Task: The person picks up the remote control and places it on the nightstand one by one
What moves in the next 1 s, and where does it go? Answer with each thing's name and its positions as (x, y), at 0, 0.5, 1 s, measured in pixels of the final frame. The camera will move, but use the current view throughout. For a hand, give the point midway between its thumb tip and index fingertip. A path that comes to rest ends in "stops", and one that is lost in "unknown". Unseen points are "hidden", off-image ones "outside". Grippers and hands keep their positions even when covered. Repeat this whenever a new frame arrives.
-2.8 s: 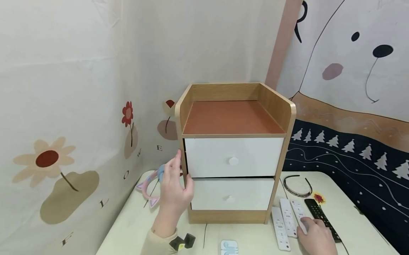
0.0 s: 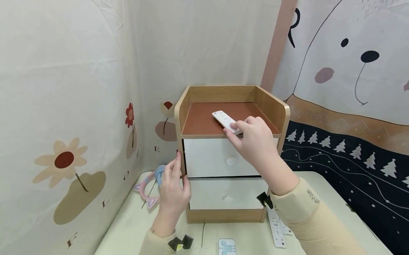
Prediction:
white remote control: (227, 122) (216, 116) (206, 112)
right hand: (224, 130) (212, 125) (202, 121)

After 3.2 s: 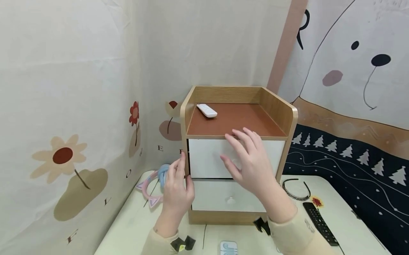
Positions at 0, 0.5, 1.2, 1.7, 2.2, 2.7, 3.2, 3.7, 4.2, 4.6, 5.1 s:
black remote control: (320, 223) (320, 223) (320, 223) (317, 218) (319, 218) (319, 219) (318, 217) (312, 200) (309, 178) (295, 160) (284, 139)
right hand: (219, 145) (258, 176) (299, 204) (310, 220) (311, 225) (319, 231) (317, 228) (308, 210) (302, 193) (285, 180) (262, 155)

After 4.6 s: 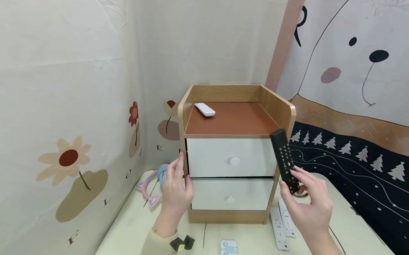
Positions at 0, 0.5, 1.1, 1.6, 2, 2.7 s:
black remote control: (285, 161) (262, 139) (245, 126) (241, 122) (235, 119) (225, 112)
right hand: (283, 178) (260, 154) (243, 138) (238, 129) (232, 124) (221, 116)

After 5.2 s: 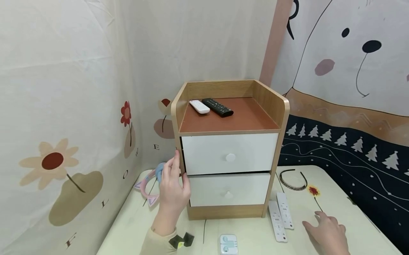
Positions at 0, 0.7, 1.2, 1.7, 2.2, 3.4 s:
white remote control: (285, 210) (285, 208) (290, 204) (299, 172) (270, 138) (241, 110)
right hand: (307, 221) (282, 216) (290, 213) (295, 188) (269, 155) (236, 117)

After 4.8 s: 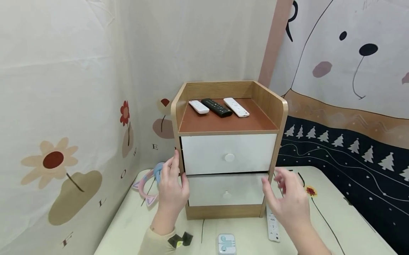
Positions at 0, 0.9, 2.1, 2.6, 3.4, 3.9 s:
white remote control: (273, 223) (274, 219) (294, 180) (272, 131) (255, 114) (248, 108)
right hand: (262, 173) (272, 233) (300, 201) (273, 144) (250, 121) (243, 119)

